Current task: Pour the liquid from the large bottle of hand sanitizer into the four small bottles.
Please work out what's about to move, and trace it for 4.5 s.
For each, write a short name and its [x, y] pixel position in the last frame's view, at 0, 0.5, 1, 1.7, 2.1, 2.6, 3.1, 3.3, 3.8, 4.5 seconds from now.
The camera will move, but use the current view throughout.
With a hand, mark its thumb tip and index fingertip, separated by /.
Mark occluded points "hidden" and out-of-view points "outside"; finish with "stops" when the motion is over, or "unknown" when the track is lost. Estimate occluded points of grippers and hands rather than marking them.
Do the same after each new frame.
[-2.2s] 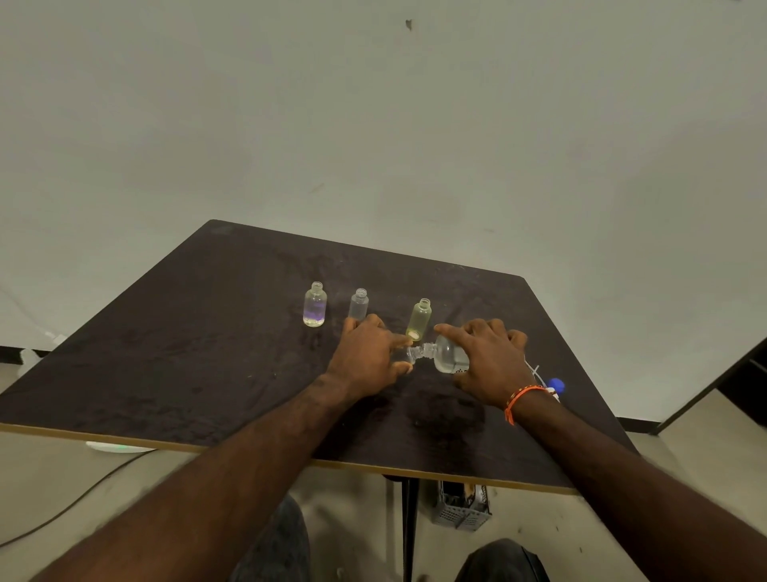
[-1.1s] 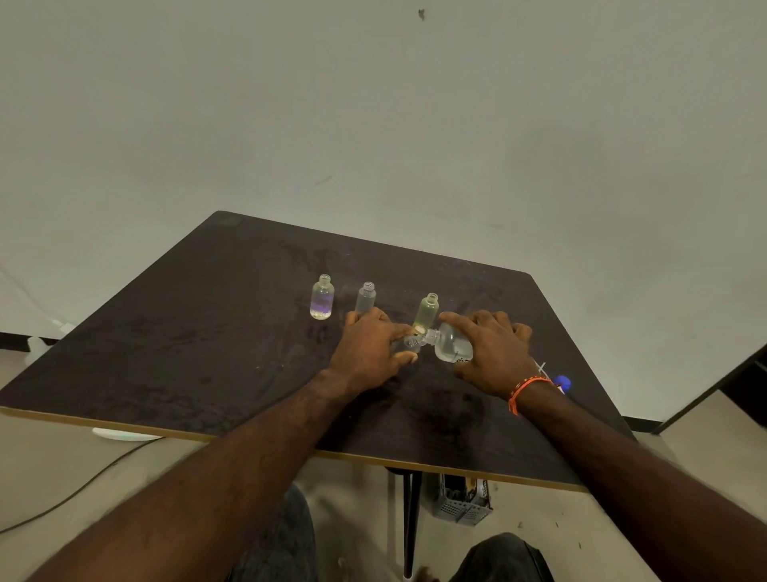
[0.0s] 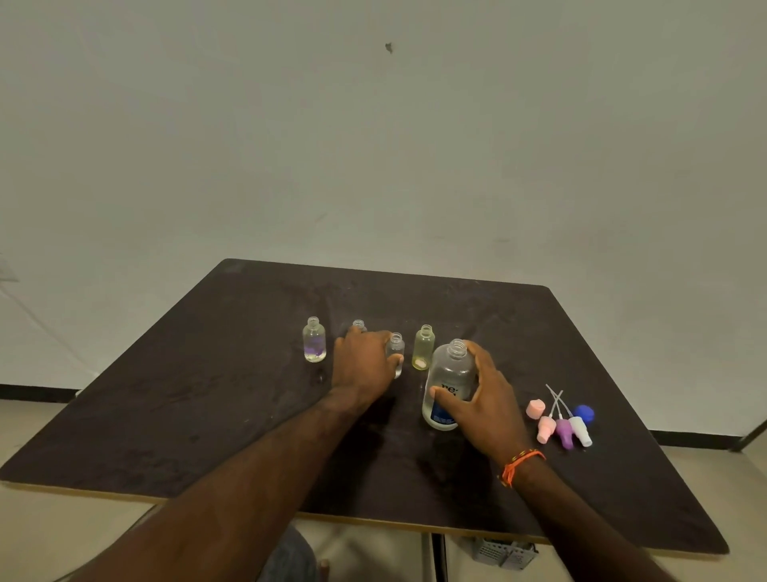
large hand sanitizer bottle: [448, 386] [448, 387] [468, 382] [480, 380] [449, 394] [451, 379] [464, 389] [469, 390] [477, 394] [479, 396]
small yellowish bottle: [423, 347] [423, 347] [423, 347] [430, 370] [392, 400] [394, 395] [423, 393] [425, 392] [431, 396] [432, 396]
left hand: [400, 349]/[392, 338] [402, 344]/[391, 337] [431, 349]/[414, 324] [443, 366]/[428, 354] [404, 388]/[392, 380] [404, 396]/[399, 376] [427, 403]/[422, 374] [429, 401]/[424, 373] [433, 405]/[430, 373] [434, 407]/[431, 375]
right hand: [434, 391]/[459, 343] [433, 395]/[459, 344] [454, 388]/[480, 341] [466, 387]/[490, 342] [435, 407]/[454, 348] [443, 402]/[451, 347] [465, 408]/[457, 353] [470, 408]/[462, 353] [479, 411]/[467, 356] [477, 410]/[464, 357]

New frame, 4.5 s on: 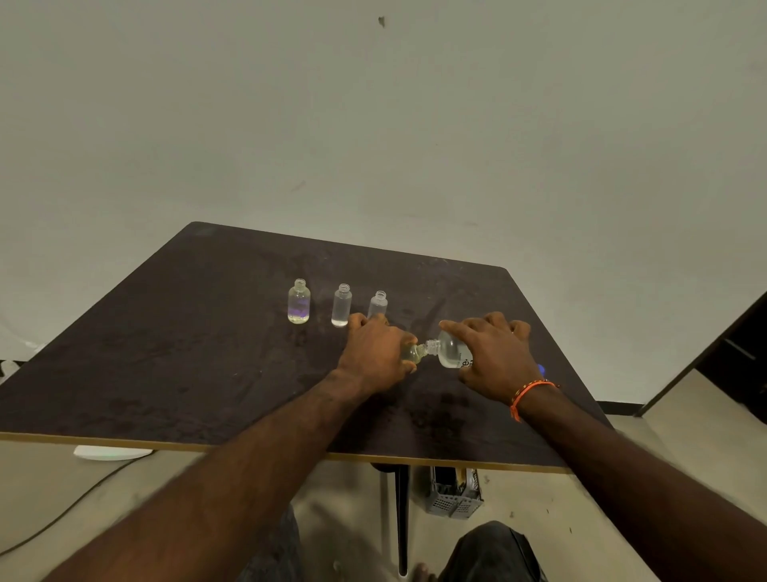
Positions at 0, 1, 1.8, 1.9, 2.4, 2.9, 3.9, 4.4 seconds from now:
large hand sanitizer bottle: [457, 350] [455, 348] [453, 348] [453, 349] [454, 348] [452, 346] [436, 350] [447, 353]
small yellowish bottle: [413, 353] [410, 352] [409, 353] [409, 354] [408, 353] [406, 352] [382, 349] [396, 342]
left hand: [417, 360]/[414, 334] [416, 360]/[412, 332] [415, 361]/[412, 333] [415, 360]/[412, 332] [415, 360]/[411, 331] [414, 359]/[410, 333] [398, 348]/[387, 324] [402, 343]/[394, 319]
right hand: [455, 363]/[445, 317] [457, 362]/[443, 316] [455, 362]/[443, 315] [455, 362]/[443, 315] [455, 360]/[442, 315] [454, 360]/[441, 315] [422, 355]/[445, 312] [432, 359]/[463, 318]

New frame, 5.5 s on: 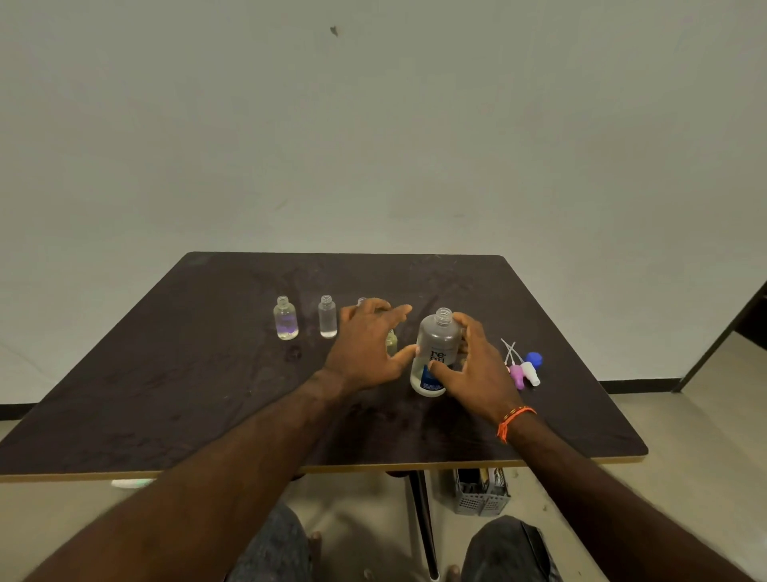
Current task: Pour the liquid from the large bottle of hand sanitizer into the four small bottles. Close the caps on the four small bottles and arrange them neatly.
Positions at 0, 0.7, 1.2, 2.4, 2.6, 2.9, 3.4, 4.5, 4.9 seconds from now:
large hand sanitizer bottle: [436, 354] [465, 294] stops
small yellowish bottle: [391, 342] [391, 342] [391, 342] [382, 362] stops
pink flip cap: [492, 357] [492, 357] [492, 357] [492, 357] [491, 358] [488, 359] [392, 330] [382, 336] [382, 339]
left hand: [414, 348]/[407, 310] [456, 284]/[457, 270] [448, 290]/[442, 268] [389, 361]/[386, 344] [388, 361]/[384, 345] [387, 362]/[383, 348] [387, 363]/[384, 344] stops
right hand: [429, 364]/[454, 316] [463, 301]/[477, 265] [472, 308]/[495, 271] [416, 364]/[411, 337] [480, 352]/[480, 337] [488, 358]/[492, 347] [390, 333]/[387, 319] [377, 340]/[381, 321] [382, 343]/[374, 324]

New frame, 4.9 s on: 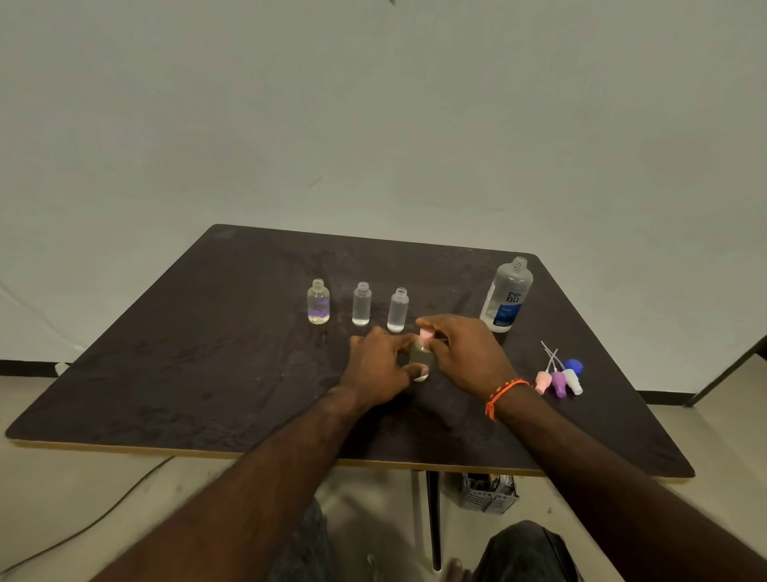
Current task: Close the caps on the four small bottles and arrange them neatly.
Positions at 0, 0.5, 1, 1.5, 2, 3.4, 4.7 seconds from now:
small clear bottle: [397, 310] [397, 310] [397, 310] [397, 310] [397, 310] [397, 310] [412, 344]
small yellowish bottle: [421, 359] [421, 358] [421, 359] [422, 359] [424, 358] [428, 315] [428, 315]
pink flip cap: [427, 334] [428, 333] [428, 331] [429, 332] [429, 335] [433, 295] [433, 295]
left hand: [426, 364]/[423, 342] [426, 365]/[425, 342] [425, 364]/[421, 342] [426, 366]/[423, 342] [428, 367]/[426, 346] [410, 334]/[409, 319] [427, 342]/[417, 333]
right hand: [426, 338]/[418, 318] [427, 338]/[426, 321] [418, 341]/[428, 317] [418, 341]/[429, 316] [429, 367]/[431, 345] [447, 328]/[457, 315] [430, 354]/[433, 337]

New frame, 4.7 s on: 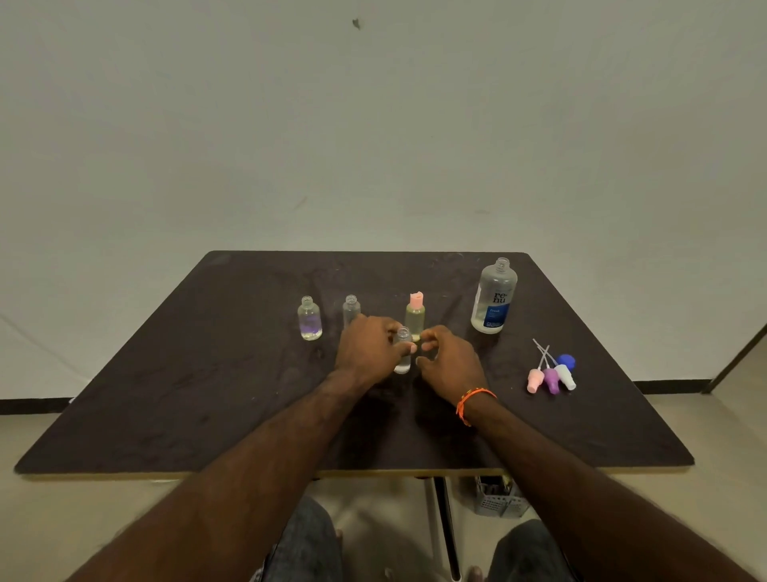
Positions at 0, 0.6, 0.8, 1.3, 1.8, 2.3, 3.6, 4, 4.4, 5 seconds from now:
small clear bottle: [403, 352] [411, 367] [410, 368] [412, 369] [412, 368] [411, 370] [412, 368] [411, 369] [410, 368] [393, 335]
pink spray cap with tube: [535, 380] [533, 383] [532, 384] [479, 342] [426, 302] [412, 340] [411, 342] [411, 344] [410, 345] [392, 310]
left hand: [415, 348]/[405, 340] [420, 369]/[417, 351] [419, 370]/[416, 352] [420, 370]/[415, 349] [421, 370]/[412, 347] [420, 370]/[414, 345] [418, 372]/[409, 341] [419, 372]/[408, 339] [416, 369]/[410, 340] [383, 348]/[398, 330]
right hand: [419, 360]/[421, 343] [521, 371]/[514, 354] [529, 387]/[521, 370] [482, 346]/[479, 336] [425, 303]/[430, 297] [404, 345]/[416, 338] [407, 351]/[419, 322] [409, 343]/[420, 336] [420, 370]/[418, 367] [390, 340]/[384, 334]

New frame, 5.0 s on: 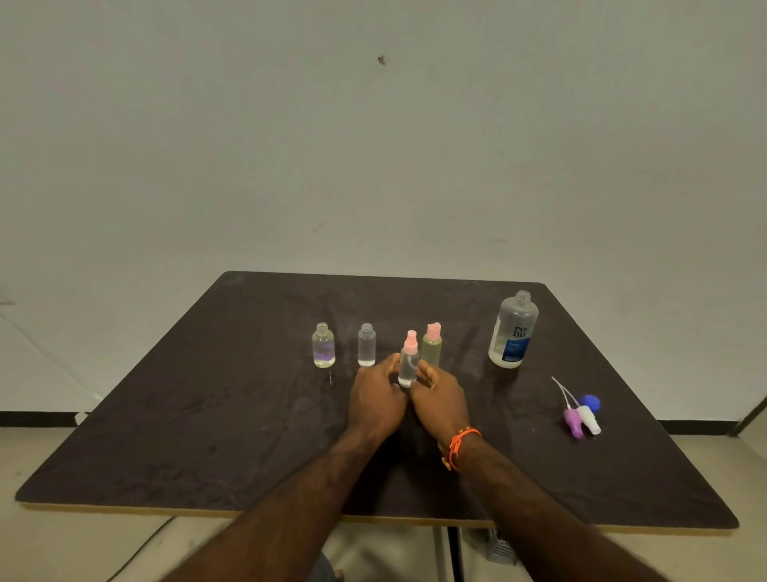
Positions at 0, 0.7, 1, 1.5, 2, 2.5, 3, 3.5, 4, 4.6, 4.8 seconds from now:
small clear bottle: [409, 367] [406, 349] stops
small clear bottle: [367, 344] [367, 344] [364, 341] [364, 346] [402, 389] [445, 405] stops
pink spray cap with tube: [410, 342] [408, 327] stops
purple spray cap with tube: [573, 421] [573, 421] [573, 421] [573, 421] [573, 421] [573, 421] [573, 421] [551, 420] [506, 369] [481, 355] [477, 337]
left hand: [399, 381]/[416, 363] [367, 357]/[373, 348] [369, 353]/[366, 333] [360, 346]/[362, 340] [403, 396]/[395, 379] [455, 417]/[450, 384] [454, 416]/[446, 380] [456, 416]/[446, 375] [453, 416]/[444, 380] [452, 418]/[448, 386] [451, 418]/[447, 387]
right hand: [407, 374]/[400, 366] [413, 381]/[403, 365] [388, 370]/[387, 339] [373, 361]/[371, 339] [421, 409]/[409, 380] [496, 414]/[488, 398] [559, 409]/[574, 407] [545, 413]/[554, 424] [494, 368]/[494, 363] [466, 357]/[471, 358] [461, 345]/[466, 344]

